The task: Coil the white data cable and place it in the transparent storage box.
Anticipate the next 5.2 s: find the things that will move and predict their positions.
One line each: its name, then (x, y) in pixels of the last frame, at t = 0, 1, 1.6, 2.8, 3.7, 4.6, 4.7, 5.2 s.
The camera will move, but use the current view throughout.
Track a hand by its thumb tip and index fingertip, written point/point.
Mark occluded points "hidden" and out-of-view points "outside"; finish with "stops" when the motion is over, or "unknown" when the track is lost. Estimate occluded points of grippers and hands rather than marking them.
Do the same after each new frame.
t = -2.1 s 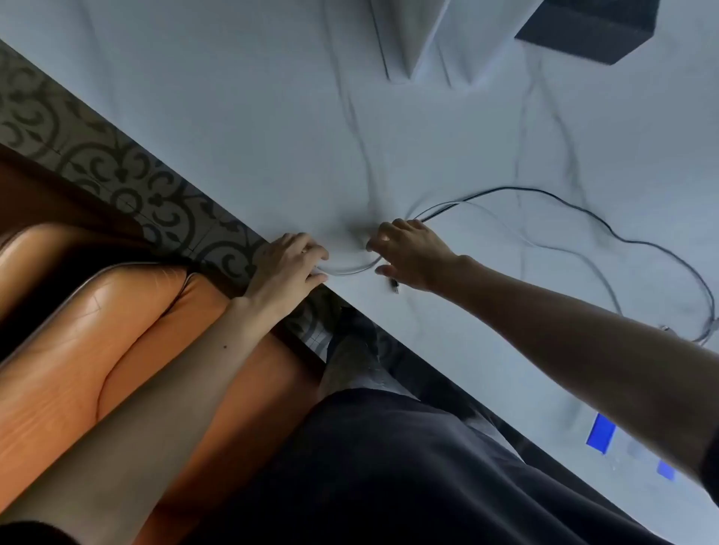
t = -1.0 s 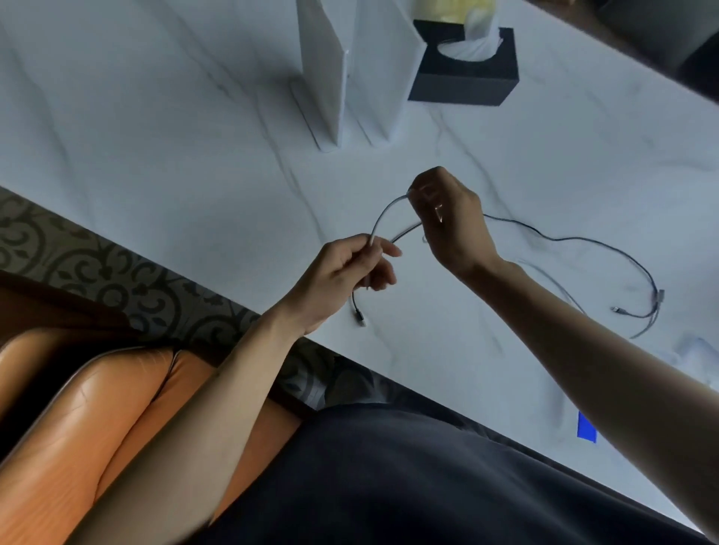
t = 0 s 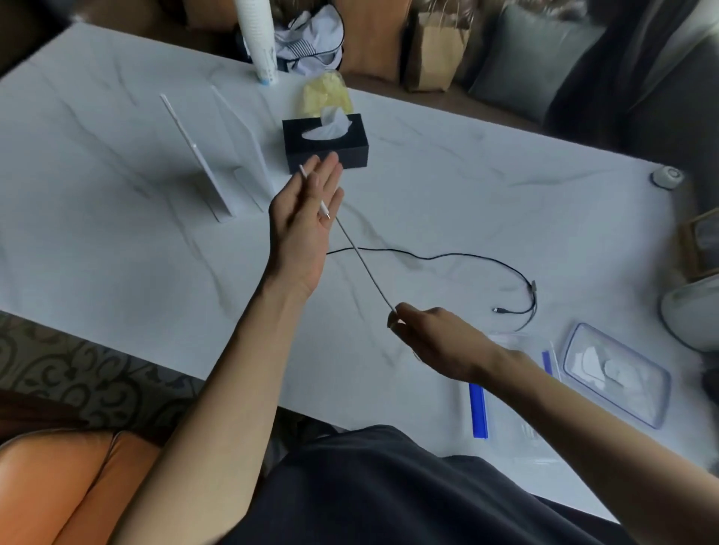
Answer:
white data cable: (372, 276) (432, 183) (393, 212) (423, 202) (431, 195) (405, 168) (400, 176) (432, 198)
left hand: (318, 178)/(323, 162) (444, 175)/(497, 197) (379, 126)/(399, 116) (427, 132)/(473, 112) (456, 174)/(467, 214) (412, 88)/(441, 77) (408, 89)/(427, 85) (455, 138)/(483, 188)
right hand: (397, 322)/(398, 322) (451, 119)/(449, 141) (431, 231)/(428, 241) (426, 198)/(425, 221) (462, 153)/(471, 154) (440, 187)/(440, 201) (446, 187)/(453, 200) (458, 155)/(461, 149)

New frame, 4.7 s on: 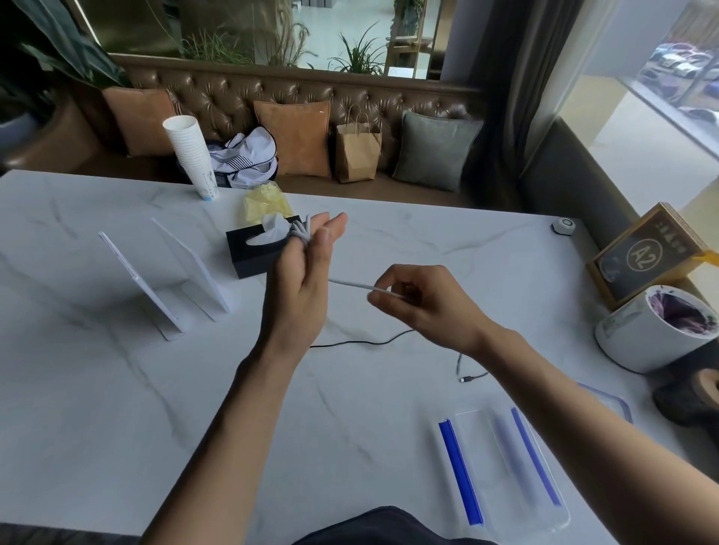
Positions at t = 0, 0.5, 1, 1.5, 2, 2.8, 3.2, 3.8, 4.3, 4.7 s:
white data cable: (336, 281) (368, 296) (381, 274) (344, 262) (344, 269) (383, 305) (383, 285) (387, 286) (390, 289) (402, 279)
left hand: (321, 229)/(338, 218) (367, 261)/(403, 293) (371, 252)/(403, 279) (325, 224)/(366, 213) (347, 247)/(367, 247) (382, 276)/(404, 317) (390, 271)/(384, 267) (361, 252)/(374, 266) (374, 255)/(386, 239) (391, 269)/(396, 290)
right hand: (373, 294)/(382, 304) (374, 272)/(376, 265) (377, 233)/(380, 246) (370, 274)/(361, 290) (375, 293)/(363, 287) (379, 271)/(372, 273) (384, 254)/(386, 264) (381, 259)/(388, 251) (389, 262)/(387, 259) (393, 250)/(391, 248)

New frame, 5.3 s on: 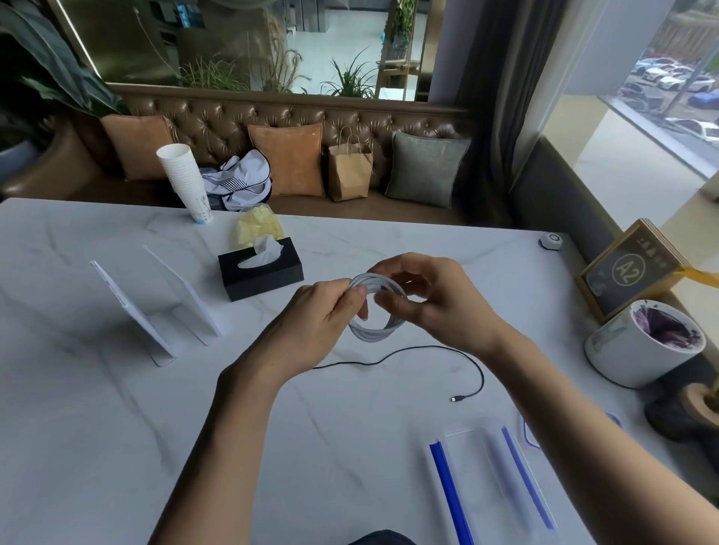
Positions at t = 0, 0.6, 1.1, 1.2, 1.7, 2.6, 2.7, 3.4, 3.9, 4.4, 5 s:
white data cable: (375, 307) (378, 319) (370, 310) (369, 312) (383, 303) (412, 307) (421, 313) (473, 372) (478, 376) (482, 390) (496, 435)
left hand: (362, 283)/(360, 318) (368, 293)/(360, 332) (349, 284)/(370, 295) (347, 285)/(369, 293) (363, 278)/(385, 297) (397, 282)/(399, 318) (404, 286)/(403, 321) (465, 351)/(469, 359) (472, 353)/(473, 356) (473, 375)/(470, 372) (482, 424)/(484, 411)
right hand: (382, 294)/(371, 282) (389, 292)/(374, 292) (384, 279)/(372, 274) (382, 287)/(369, 283) (405, 280)/(393, 276) (435, 280)/(428, 280) (439, 291)/(430, 284) (484, 353)/(483, 351) (508, 351)/(513, 358) (495, 381)/(493, 371) (513, 420)/(506, 417)

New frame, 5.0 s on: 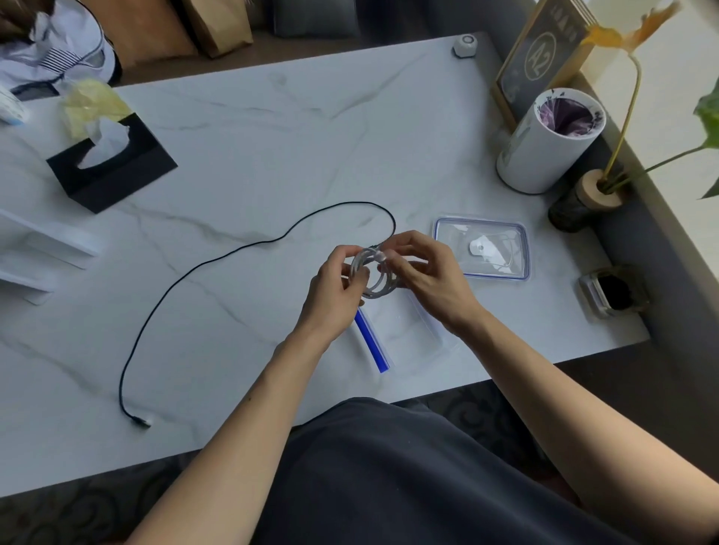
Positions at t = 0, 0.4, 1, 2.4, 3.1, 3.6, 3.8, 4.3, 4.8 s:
white data cable: (374, 272) (371, 274) (372, 265) (366, 242) (359, 242) (361, 237) (361, 239) (342, 239) (369, 264)
left hand: (362, 265)/(365, 253) (354, 262)/(367, 250) (354, 248)/(370, 234) (357, 231)/(367, 206) (351, 225)/(361, 211) (348, 210)/(352, 211) (341, 203)/(341, 209) (316, 187)/(320, 196) (366, 242)/(364, 241)
right hand: (385, 253)/(381, 251) (388, 234)/(383, 250) (383, 235)/(369, 243) (378, 230)/(370, 217) (362, 228)/(369, 223) (370, 227)/(366, 214) (365, 226)/(365, 195) (363, 235)/(348, 212) (373, 257)/(368, 246)

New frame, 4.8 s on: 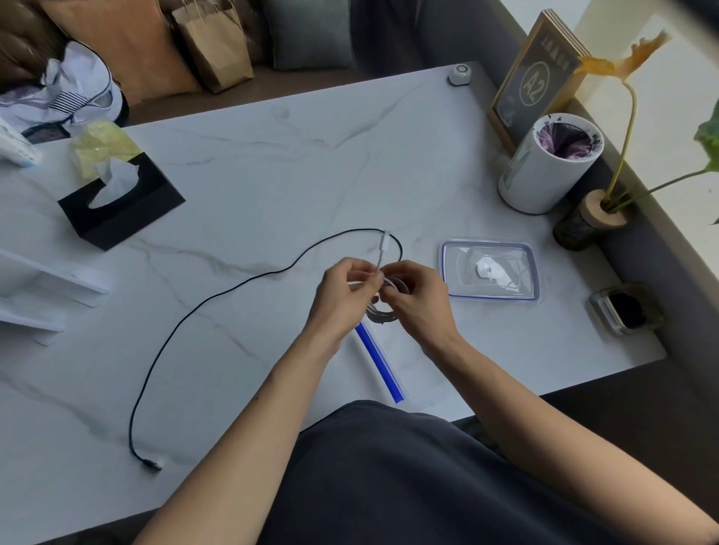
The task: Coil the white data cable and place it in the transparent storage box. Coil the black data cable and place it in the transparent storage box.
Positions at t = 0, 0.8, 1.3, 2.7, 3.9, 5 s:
white data cable: (383, 297) (403, 334) (387, 324) stops
black data cable: (252, 278) (252, 278) (252, 278) (263, 270) (266, 276) (290, 319)
left hand: (378, 275)/(377, 274) (372, 336)/(375, 312) (374, 348)/(359, 319) (357, 280)/(355, 279) (339, 222)/(348, 236) (159, 198)/(192, 215)
right hand: (386, 289)/(380, 278) (406, 328)/(405, 320) (388, 311)/(394, 311) (401, 257)/(390, 253) (355, 203)/(365, 206) (186, 206)/(209, 213)

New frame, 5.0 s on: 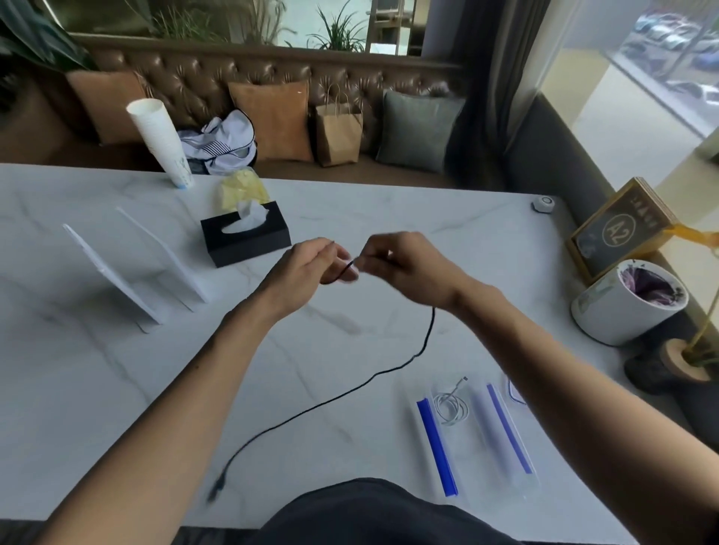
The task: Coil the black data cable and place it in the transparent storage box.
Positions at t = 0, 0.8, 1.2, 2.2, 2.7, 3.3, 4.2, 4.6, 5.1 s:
black data cable: (382, 372) (373, 333) (391, 299) (324, 228) (350, 230) (311, 195) (353, 204) (315, 186) (366, 223)
left hand: (334, 247)/(349, 264) (303, 173)/(329, 167) (336, 209)/(352, 232) (304, 160)/(318, 151) (343, 187)/(378, 236) (294, 136)/(324, 136) (334, 161)/(379, 163) (329, 164)/(342, 162) (353, 186)/(373, 249)
right hand: (358, 259)/(367, 268) (347, 273)/(350, 288) (365, 222)/(368, 230) (343, 248)/(342, 260) (356, 187)/(362, 190) (352, 232)/(352, 250) (365, 196)/(363, 217) (360, 226)/(354, 235) (370, 161)/(383, 159)

